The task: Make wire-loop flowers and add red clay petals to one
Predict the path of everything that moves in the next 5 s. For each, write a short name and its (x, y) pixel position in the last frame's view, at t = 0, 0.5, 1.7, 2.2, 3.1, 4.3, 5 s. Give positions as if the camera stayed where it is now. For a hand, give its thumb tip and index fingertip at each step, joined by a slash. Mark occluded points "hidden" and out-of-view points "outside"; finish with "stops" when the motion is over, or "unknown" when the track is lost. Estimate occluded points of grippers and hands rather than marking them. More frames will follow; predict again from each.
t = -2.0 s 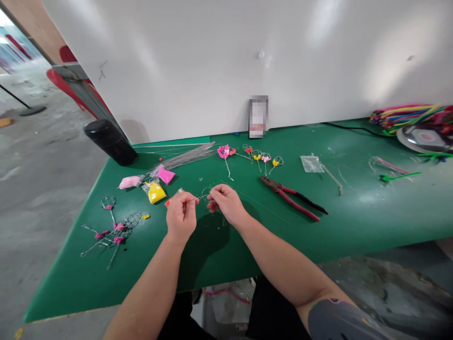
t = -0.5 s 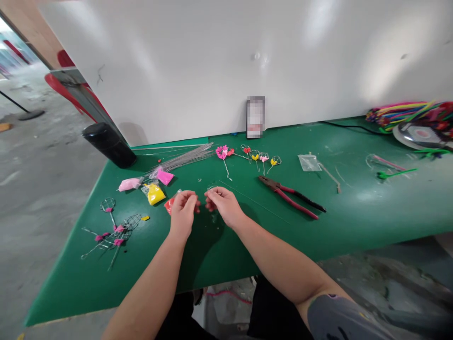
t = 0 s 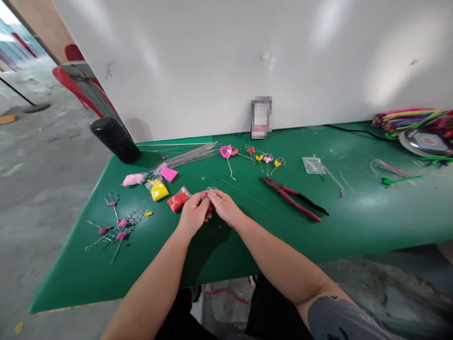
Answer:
thin wire-loop flower frame: (210, 191) (204, 190) (206, 198) (204, 199) (209, 198) (211, 202) (213, 206)
left hand: (212, 197)/(211, 203) (205, 196)/(205, 199) (202, 201)/(205, 207) (200, 199)/(202, 209) (201, 198)/(204, 205) (206, 203)/(208, 206) (210, 208)/(209, 215)
right hand: (205, 192)/(201, 197) (210, 195)/(209, 190) (205, 205)/(210, 202) (206, 200)/(205, 207) (225, 193)/(221, 192) (214, 201)/(214, 207) (205, 188)/(208, 194)

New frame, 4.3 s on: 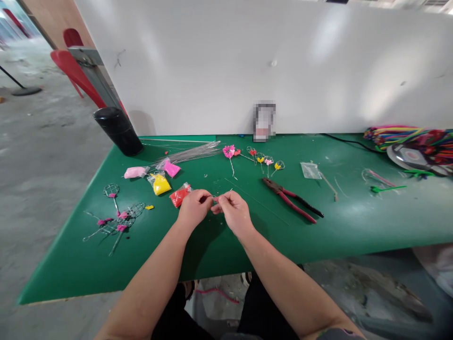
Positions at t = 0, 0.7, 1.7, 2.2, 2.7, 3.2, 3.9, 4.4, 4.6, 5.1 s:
thin wire-loop flower frame: (215, 198) (217, 202) (209, 193) (210, 192) (210, 192) (210, 190) stops
left hand: (210, 199)/(212, 203) (214, 204)/(212, 210) (209, 190)/(207, 193) (207, 189)/(207, 191) (203, 191)/(206, 193) (204, 189)/(207, 192) (204, 188)/(206, 189) (201, 186)/(203, 187) (191, 185)/(190, 187) (203, 189)/(202, 192)
right hand: (219, 197)/(219, 203) (210, 184)/(213, 190) (211, 193)/(210, 196) (211, 196)/(210, 196) (210, 194)/(210, 197) (213, 189)/(214, 193) (215, 189)/(214, 192) (213, 189)/(213, 193) (216, 188)/(215, 192) (217, 189)/(214, 192)

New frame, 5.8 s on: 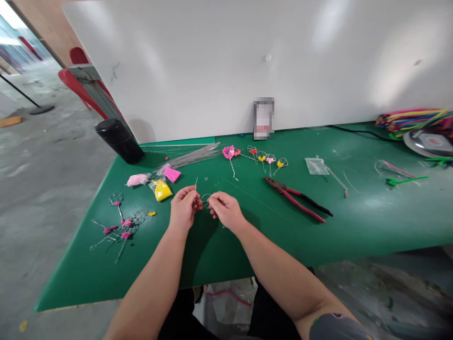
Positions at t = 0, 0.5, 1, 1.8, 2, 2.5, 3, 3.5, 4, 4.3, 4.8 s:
thin wire-loop flower frame: (206, 200) (207, 199) (208, 198) (208, 199) (207, 199) (206, 201) (210, 196) (212, 191) (206, 193) (205, 195) (203, 195)
left hand: (198, 192)/(195, 188) (199, 196)/(198, 190) (200, 200)/(200, 193) (200, 205)/(204, 199) (198, 205)/(202, 201) (198, 207)/(201, 205) (206, 201)/(204, 197) (202, 197)/(202, 199) stops
right hand: (209, 201)/(209, 206) (211, 198)/(211, 202) (212, 197)/(212, 201) (211, 198)/(211, 201) (211, 199)/(211, 204) (211, 200)/(211, 206) (212, 195)/(211, 198) (217, 190)/(216, 193) (210, 198)/(209, 191) (210, 196)/(205, 193) (206, 197)/(206, 201)

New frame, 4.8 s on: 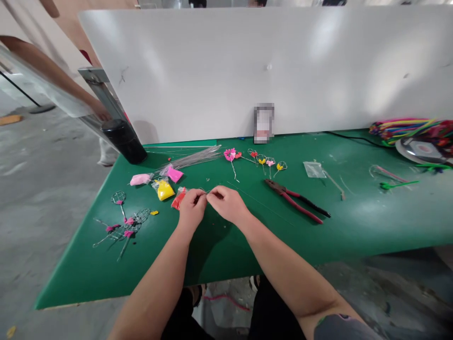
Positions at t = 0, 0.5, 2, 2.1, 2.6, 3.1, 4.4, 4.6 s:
thin wire-loop flower frame: (207, 195) (208, 199) (210, 200) (211, 201) (211, 196) (212, 194) (216, 196) (216, 195)
right hand: (210, 196)/(210, 200) (213, 201)/(215, 206) (219, 216)/(219, 222) (222, 216)/(220, 222) (218, 187)/(217, 193) (216, 196)/(214, 200) (219, 195)/(219, 195) (219, 194)/(219, 195)

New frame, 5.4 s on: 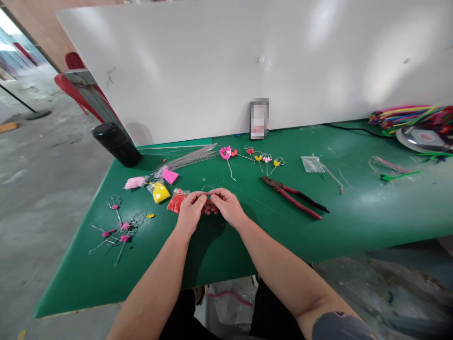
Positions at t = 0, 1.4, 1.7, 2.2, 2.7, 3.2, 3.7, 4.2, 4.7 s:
thin wire-loop flower frame: (208, 193) (212, 196) (210, 196) (209, 196) (210, 199) (215, 206) (212, 204) stops
left hand: (208, 195)/(207, 195) (208, 198)/(207, 197) (206, 197)/(206, 198) (201, 194)/(201, 194) (203, 196)/(203, 199) (211, 202)/(210, 204) (208, 201)/(207, 202) stops
right hand: (210, 197)/(208, 197) (214, 196)/(213, 198) (212, 196)/(211, 197) (212, 195)/(212, 196) (215, 191)/(214, 189) (196, 182)/(192, 184) (221, 184)/(223, 188) (221, 185)/(217, 183) (223, 193)/(219, 194)

